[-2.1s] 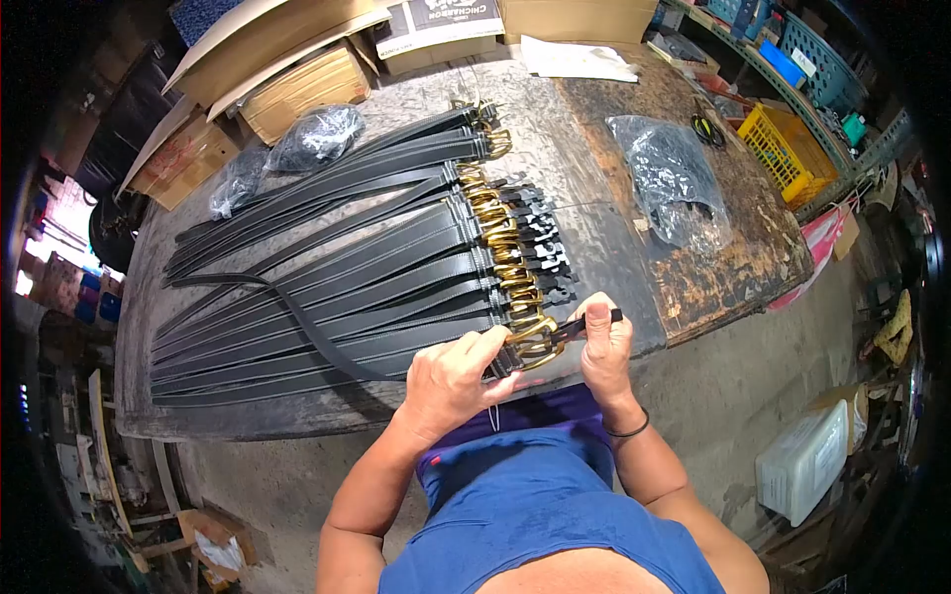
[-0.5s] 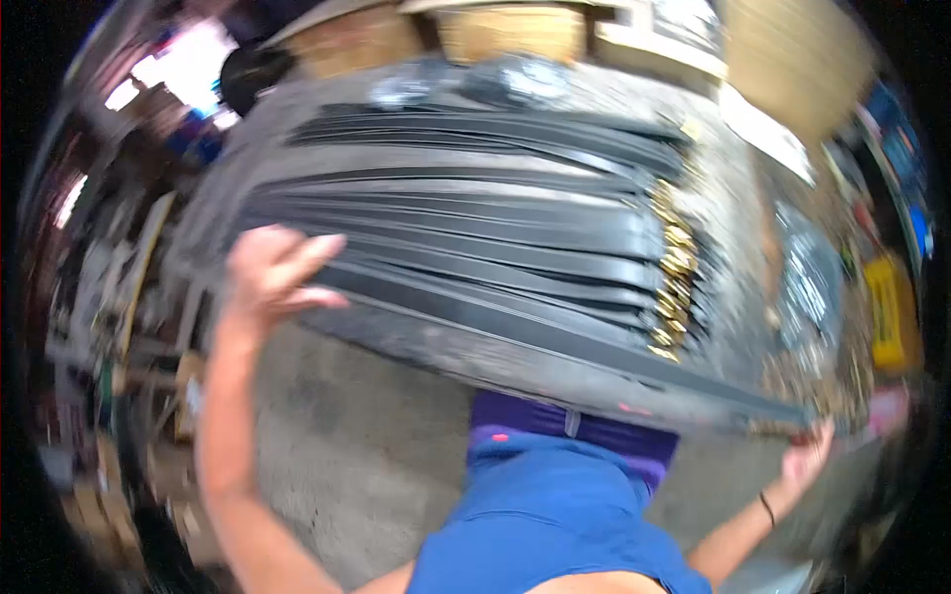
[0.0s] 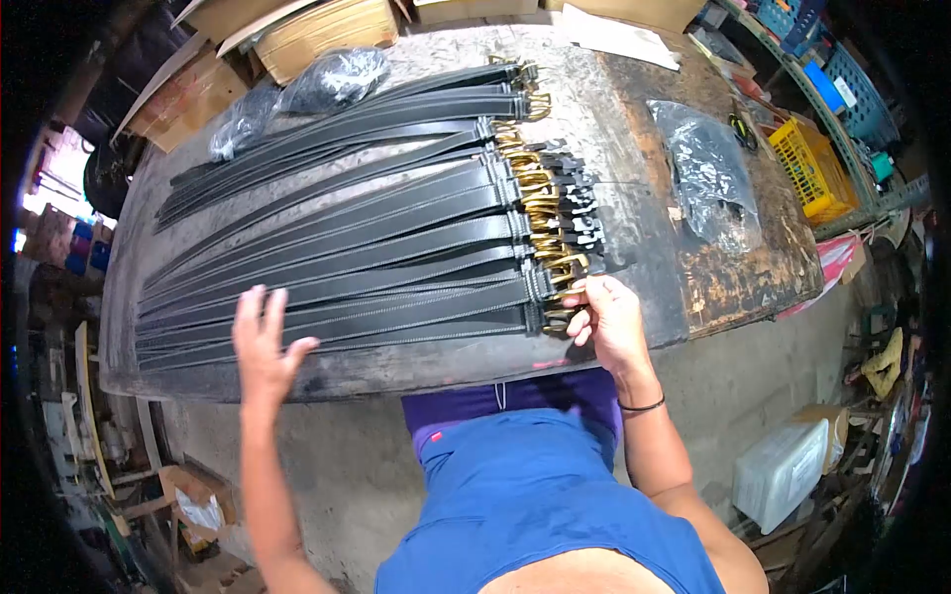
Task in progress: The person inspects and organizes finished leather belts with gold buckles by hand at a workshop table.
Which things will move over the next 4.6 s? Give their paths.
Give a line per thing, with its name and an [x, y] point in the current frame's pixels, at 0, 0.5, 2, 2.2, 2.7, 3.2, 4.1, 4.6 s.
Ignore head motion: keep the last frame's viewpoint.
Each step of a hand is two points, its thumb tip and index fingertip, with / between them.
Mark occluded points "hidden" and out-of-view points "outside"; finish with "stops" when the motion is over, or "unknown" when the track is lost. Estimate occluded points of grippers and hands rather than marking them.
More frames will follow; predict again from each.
black leather belt with gold buckle: [379, 309] [363, 322] [317, 329] [319, 331] [355, 321] [372, 304] stops
left hand: [311, 338]/[280, 293] [460, 355]/[455, 348] [300, 351]/[288, 324] [299, 349]/[292, 321] [299, 346]/[314, 310] [376, 427]/[367, 422] [462, 464]/[458, 469] [458, 409]/[454, 404]
right hand: [592, 279]/[576, 286] [599, 287]/[598, 285] [550, 318]/[539, 273] [577, 326]/[570, 280] [594, 334]/[600, 285] [598, 359]/[605, 329] [605, 446]/[606, 446] [723, 224]/[718, 220]

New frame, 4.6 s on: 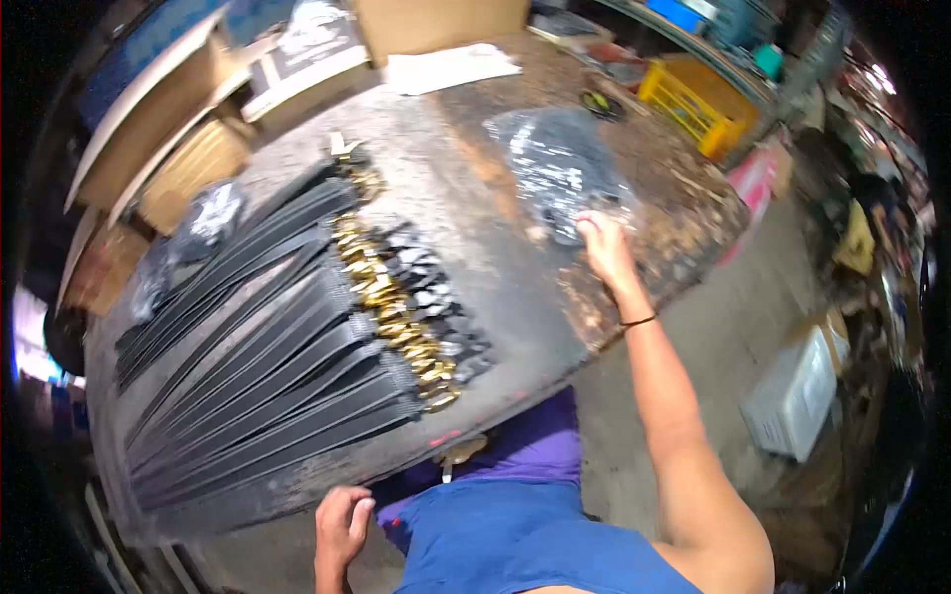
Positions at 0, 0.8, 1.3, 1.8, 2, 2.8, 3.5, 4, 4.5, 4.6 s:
black leather belt with gold buckle: [223, 330] [220, 339] [163, 369] [244, 426] [245, 423] [267, 442] [255, 441] [244, 450] [237, 456] [231, 454]
black plastic hang tag: hidden hidden hidden [602, 241] [448, 361] [346, 456] [362, 440] [382, 436] [386, 488] [386, 496]
left hand: [369, 502]/[366, 499] [335, 244]/[315, 230] [166, 305]/[154, 289] [278, 455]/[277, 441] [298, 452]/[291, 421] [355, 453]/[355, 443] [360, 447]/[354, 431] [414, 511]/[388, 470] [398, 499]/[381, 490] [402, 501]/[386, 489]
right hand: [585, 223]/[582, 219] [550, 202]/[550, 195] [556, 201]/[553, 201] [613, 264]/[608, 262] [457, 361]/[456, 361] [351, 465]/[336, 439] [368, 441]/[378, 439] [387, 419]/[385, 431] [386, 489]/[388, 478] [387, 501]/[386, 485]

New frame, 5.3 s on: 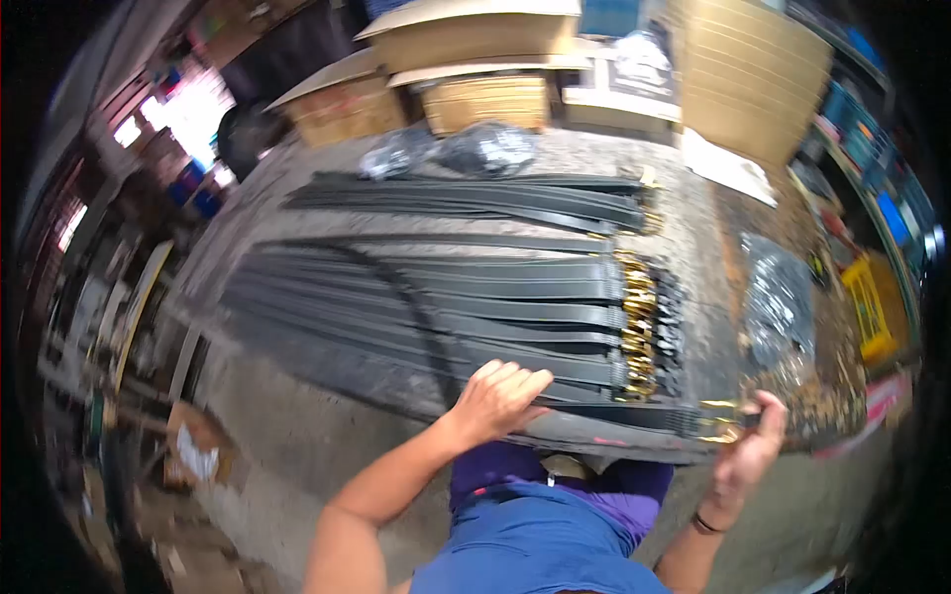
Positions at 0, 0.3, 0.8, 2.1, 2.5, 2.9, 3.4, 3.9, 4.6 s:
black leather belt with gold buckle: [443, 364] [451, 337] [485, 367] [533, 322] [529, 319] [529, 319] [529, 319] [529, 319] hidden
black plastic hang tag: [752, 420] hidden hidden [672, 358] hidden hidden hidden hidden hidden
left hand: [546, 407]/[547, 380] [519, 366]/[537, 346] [556, 408]/[569, 366] [567, 388]/[567, 359] [556, 382]/[552, 354] [557, 384]/[554, 357] [557, 389]/[553, 355] [555, 304]/[552, 289] [591, 234]/[587, 228]
right hand: [779, 407]/[764, 398] [836, 431]/[835, 422] [862, 453]/[854, 450] [656, 381]/[662, 362] [646, 370]/[650, 360] [643, 374]/[645, 366] [765, 347]/[761, 344] [753, 314]/[765, 315] [761, 310]/[770, 312]

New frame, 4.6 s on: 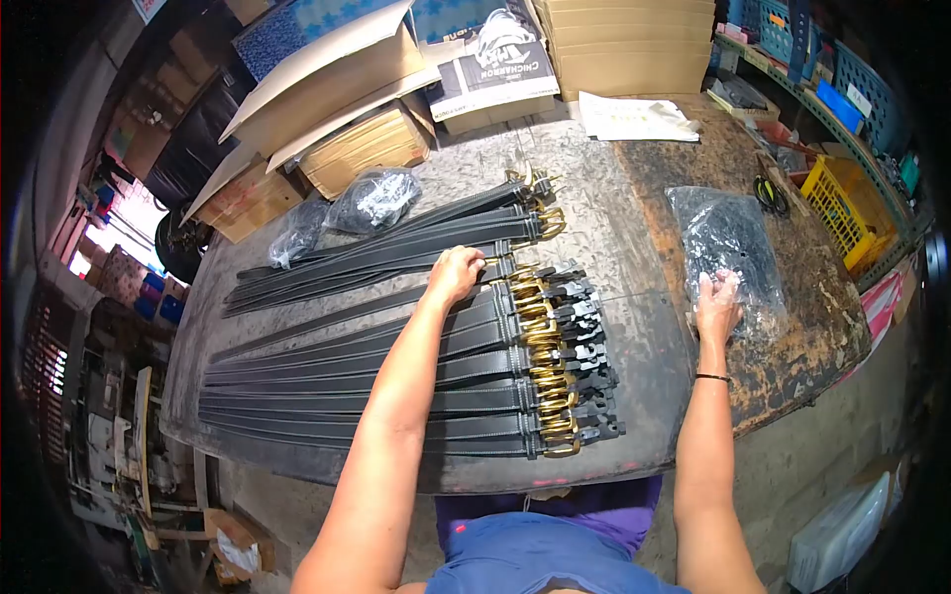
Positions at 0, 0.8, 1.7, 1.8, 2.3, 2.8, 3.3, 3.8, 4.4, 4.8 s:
black leather belt with gold buckle: [354, 310] [347, 313] [394, 403] [395, 404] [395, 404] [395, 404] [384, 402] [345, 396] [339, 424] [340, 426]
black plastic hang tag: hidden hidden hidden hidden hidden hidden hidden [748, 335] [537, 462] [474, 487]
left hand: [482, 263]/[479, 256] [472, 266]/[464, 242] [519, 449]/[514, 445] [505, 443]/[499, 442] [387, 520]/[384, 511] [510, 498]/[500, 475] [529, 483]/[525, 460] [416, 488]/[401, 468] [442, 490]/[448, 454] [463, 501]/[478, 489]
right hand: [706, 277]/[719, 274] [704, 277]/[717, 272] [716, 333]/[725, 328] [712, 333]/[722, 327] [724, 311]/[732, 301] [713, 293]/[722, 289] [710, 290]/[720, 283] [758, 357]/[759, 344] [554, 463]/[550, 465] [481, 483]/[474, 479]

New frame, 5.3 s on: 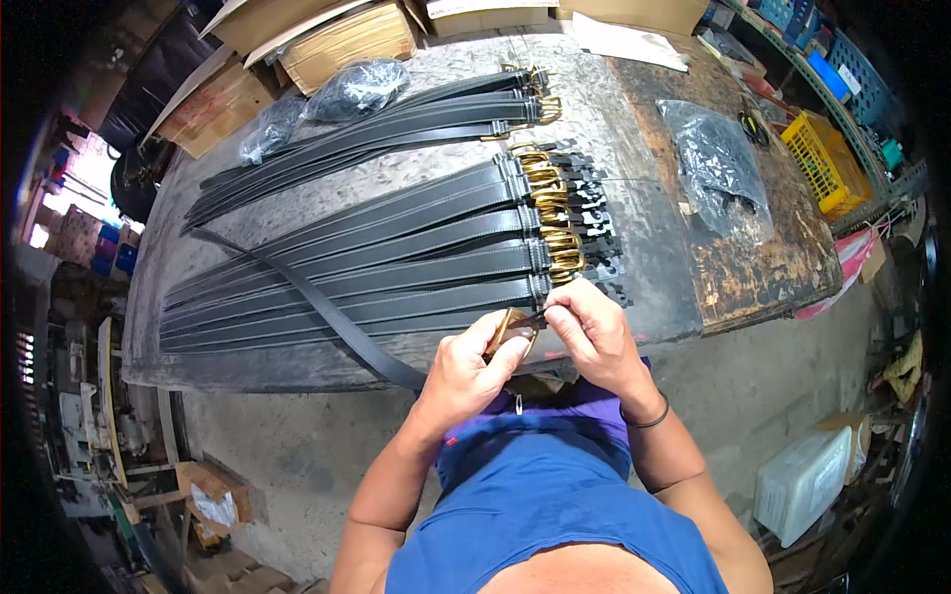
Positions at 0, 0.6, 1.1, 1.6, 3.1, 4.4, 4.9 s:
black leather belt with gold buckle: [330, 315] [324, 322] [311, 327] [302, 334] [461, 265] hidden hidden
black plastic hang tag: [532, 318] [533, 328] [546, 332] [551, 374] [759, 242] hidden hidden
left hand: [521, 340]/[521, 321] [516, 332]/[508, 316] [552, 395]/[542, 369] [554, 394]/[528, 382] [362, 303]/[351, 260] [664, 367]/[678, 349] [694, 351]/[684, 322]
right hand: [552, 315]/[554, 308] [538, 340]/[536, 330] [583, 325]/[554, 331] [561, 371]/[564, 367] [774, 221]/[771, 223] [709, 294]/[720, 284] [749, 384]/[758, 376]

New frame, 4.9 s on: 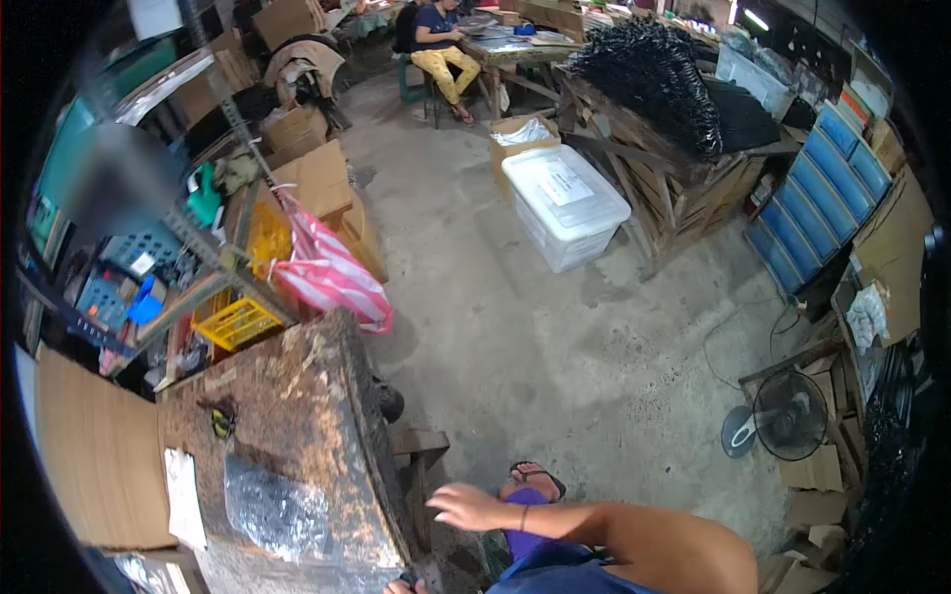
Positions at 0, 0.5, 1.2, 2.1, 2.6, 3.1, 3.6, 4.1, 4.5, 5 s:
left hand: [424, 580]/[404, 585] [456, 540]/[428, 537] [457, 492]/[444, 501] [421, 233]/[416, 234] [400, 210]/[400, 217] [369, 161]/[368, 167] [362, 119]/[362, 124] [349, 132]/[347, 135] [336, 84]/[336, 86] [345, 79]/[345, 83]
right hand: [443, 518]/[435, 502] [575, 447]/[583, 447] [606, 399]/[610, 401] [578, 306]/[589, 316] [489, 127]/[494, 132] [463, 124]/[470, 129] [435, 98]/[439, 101] [398, 80]/[402, 83] [403, 81]/[407, 83] [386, 54]/[389, 56]

